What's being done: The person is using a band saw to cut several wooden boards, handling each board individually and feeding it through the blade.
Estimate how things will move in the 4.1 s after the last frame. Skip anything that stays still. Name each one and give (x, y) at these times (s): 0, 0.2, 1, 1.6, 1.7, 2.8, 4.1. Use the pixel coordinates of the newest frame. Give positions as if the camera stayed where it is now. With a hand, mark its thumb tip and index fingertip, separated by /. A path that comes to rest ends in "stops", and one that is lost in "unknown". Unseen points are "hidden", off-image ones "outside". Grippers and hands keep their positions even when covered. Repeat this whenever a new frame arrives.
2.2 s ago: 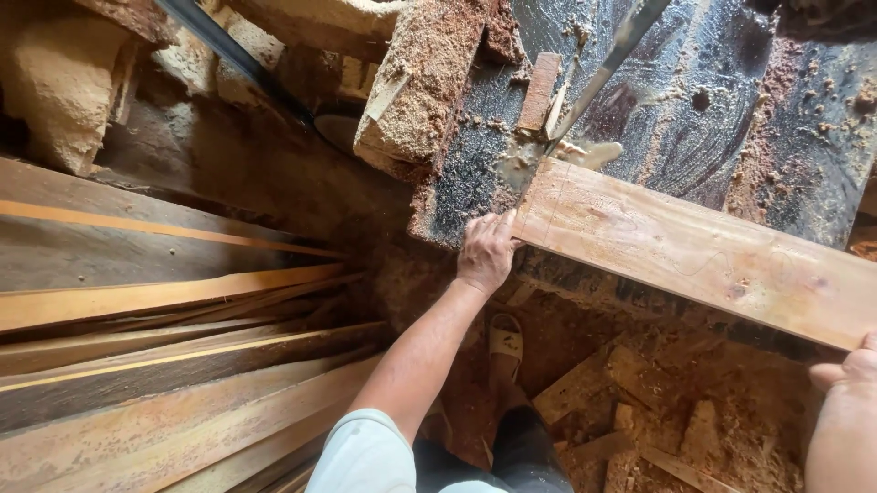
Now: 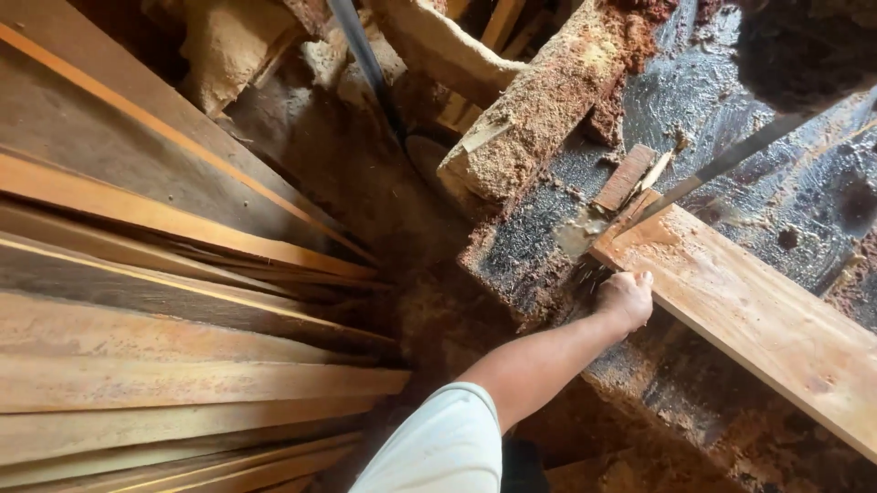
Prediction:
reddish wooden board with a dark knot: (767, 329) (788, 337) (781, 392) (739, 451) (740, 457) outside (488, 463)
left hand: (650, 275)/(644, 293) (649, 264)/(640, 286) (652, 434)/(652, 420) outside/(480, 489) outside/(477, 492) (470, 446)/(467, 408) outside

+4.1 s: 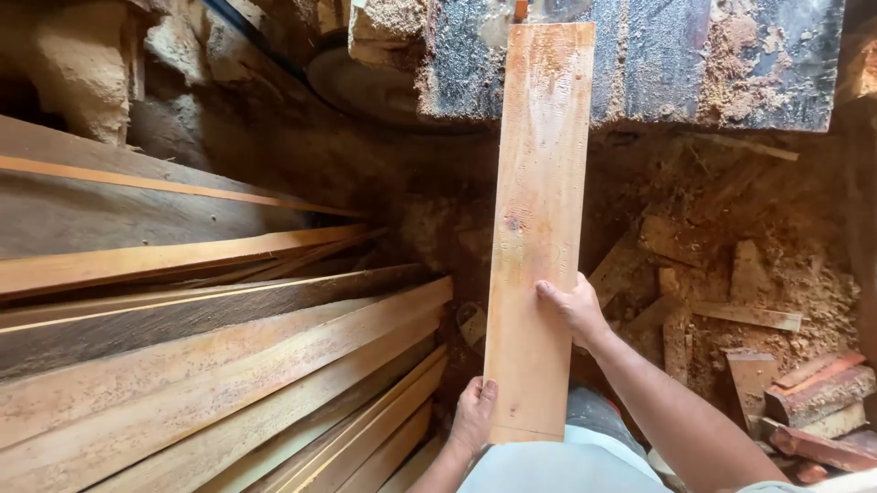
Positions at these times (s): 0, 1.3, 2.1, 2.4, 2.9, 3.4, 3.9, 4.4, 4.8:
reddish wooden board with a dark knot: (540, 230) (540, 204) (541, 199) (538, 196) (537, 188) (486, 242) (477, 221) (483, 211) (486, 207)
left hand: (494, 382)/(495, 396) (492, 360)/(488, 378) (492, 349)/(490, 365) (488, 343)/(486, 361) (490, 336)/(484, 356) (457, 388)/(462, 397) (433, 362)/(437, 370) (442, 355)/(446, 366) (446, 351)/(448, 363)
right hand: (539, 283)/(553, 271) (535, 258)/(550, 247) (533, 246)/(544, 235) (530, 242)/(542, 232) (531, 234)/(545, 224) (489, 290)/(512, 275) (473, 268)/(494, 258) (480, 256)/(501, 245) (483, 252)/(503, 242)

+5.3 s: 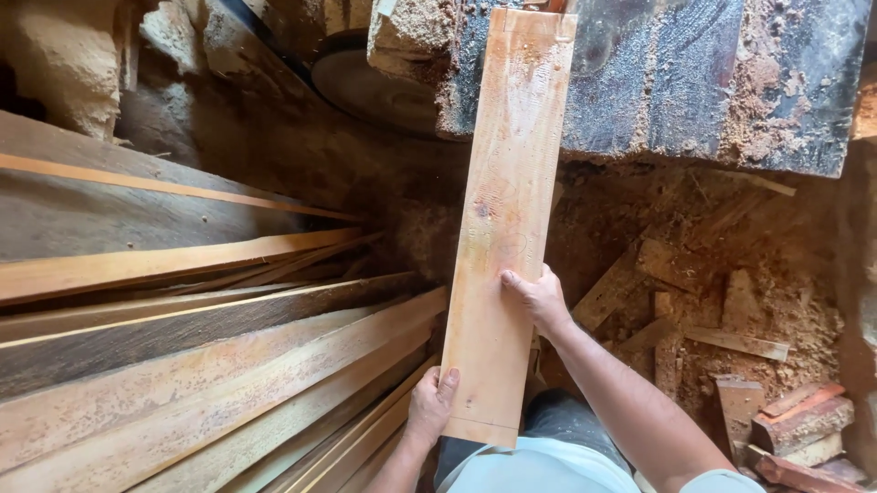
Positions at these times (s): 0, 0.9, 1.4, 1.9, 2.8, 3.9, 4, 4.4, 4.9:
reddish wooden board with a dark knot: (507, 226) (511, 225) (466, 312) (215, 330) (501, 253) (502, 223) (504, 221) (507, 213) (528, 263)
left hand: (455, 371)/(451, 387) (460, 357)/(457, 369) outside/(383, 476) unknown
right hand: (503, 273)/(517, 259) (507, 259)/(519, 251) (453, 408)/(390, 349) (371, 377)/(381, 319) (512, 205)/(514, 201) (514, 173)/(527, 177) (514, 171)/(528, 174) (516, 162)/(527, 165) (543, 220)/(549, 217)

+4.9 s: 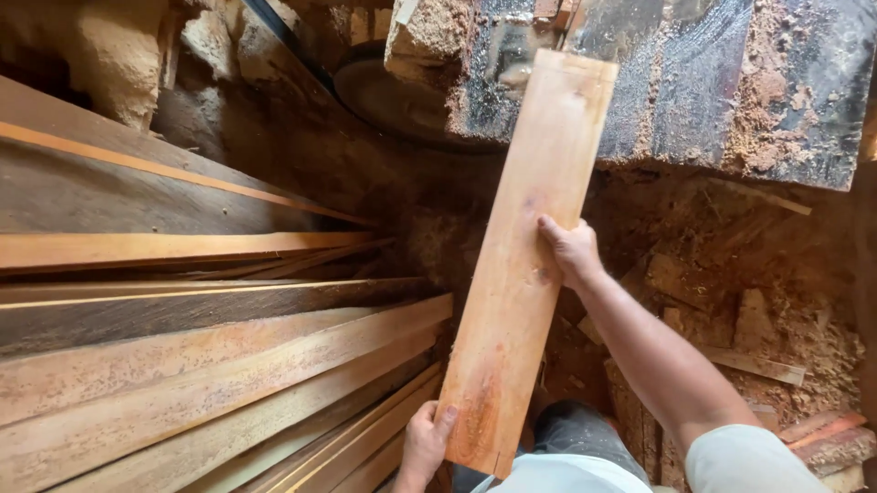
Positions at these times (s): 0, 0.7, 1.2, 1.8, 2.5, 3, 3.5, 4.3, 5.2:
reddish wooden board with a dark knot: (528, 260) (556, 241) (558, 245) (562, 234) (530, 278) (608, 401) outside outside outside
left hand: (455, 407)/(450, 416) (500, 394)/(492, 406) (496, 394)/(490, 405) (503, 383)/(496, 395) (455, 416)/(449, 414) (493, 434)/(477, 423) outside outside outside
right hand: (542, 217)/(550, 216) (573, 193)/(581, 195) (573, 195)/(581, 196) (575, 183)/(584, 184) (568, 230)/(570, 233) (717, 434)/(691, 425) outside outside outside

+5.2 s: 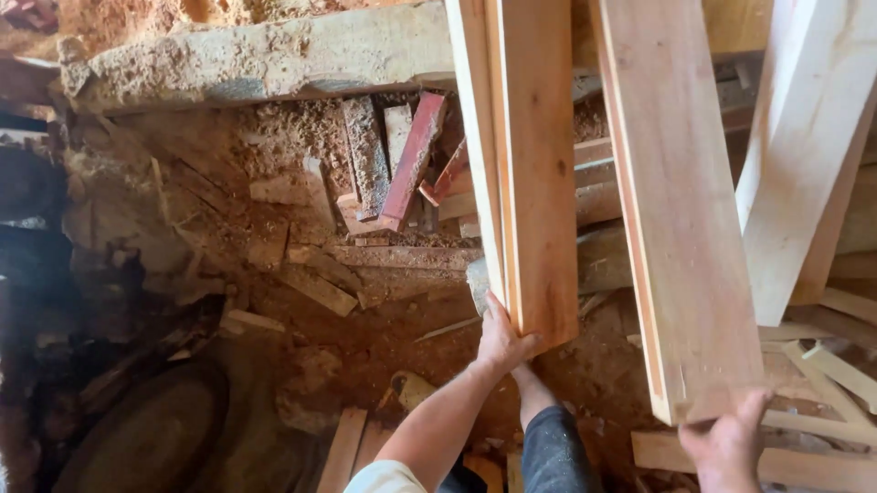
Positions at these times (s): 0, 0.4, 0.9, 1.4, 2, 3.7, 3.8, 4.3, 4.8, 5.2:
reddish wooden board with a dark knot: (534, 151) (557, 110) (560, 107) (560, 107) (560, 107) (560, 107) (560, 107) hidden hidden hidden
pale wooden board with a red knot: (678, 192) (657, 212) (523, 297) (286, 481) outside outside outside (56, 462) outside outside
left hand: (542, 337)/(486, 291) (561, 285)/(538, 259) (471, 414)/(450, 396) outside outside outside outside outside outside outside
right hand: (774, 387)/(741, 381) (701, 431)/(673, 408) (582, 422)/(553, 436) (348, 402)/(351, 378) outside/(214, 471) outside outside/(15, 492) outside/(13, 369) outside outside

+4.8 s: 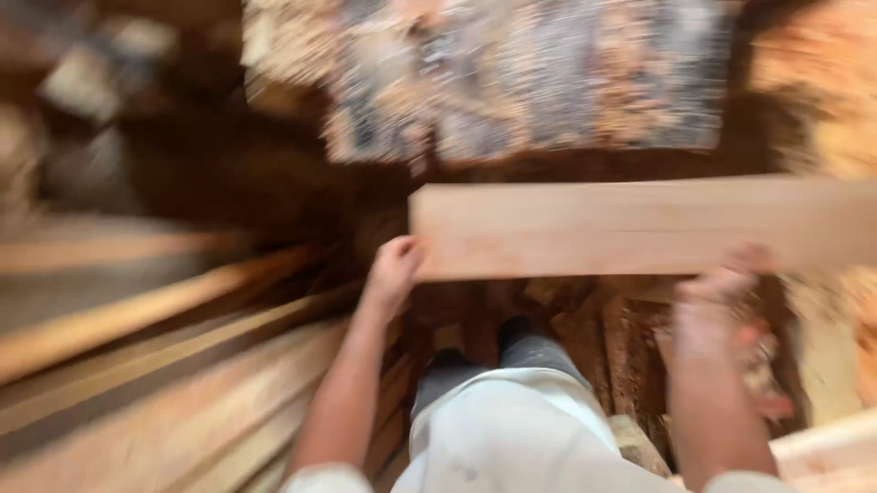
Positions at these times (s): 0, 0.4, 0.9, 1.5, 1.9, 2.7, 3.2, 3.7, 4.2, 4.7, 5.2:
pale wooden board with a red knot: (644, 229) (587, 246) (408, 335) (592, 247) (645, 121) (620, 55) (614, 41) (607, 24) outside (613, 58) (622, 83)
left hand: (419, 251)/(411, 238) (430, 323)/(405, 279) (421, 393)/(401, 343) (536, 232)/(536, 227) (527, 123)/(534, 150) (496, 65)/(508, 91) (496, 50)/(505, 78) (497, 29)/(506, 58) outside/(517, 32) (530, 178)/(531, 185) (503, 303)/(506, 306)
right hand: (753, 243)/(737, 225) (603, 277)/(603, 258) (457, 392)/(454, 342) (678, 298)/(649, 275) (746, 148)/(729, 150) (710, 75)/(695, 95) (713, 61)/(700, 82) (719, 37)/(691, 68) (712, 44)/(688, 61) (573, 151)/(574, 152) (593, 203)/(623, 143)

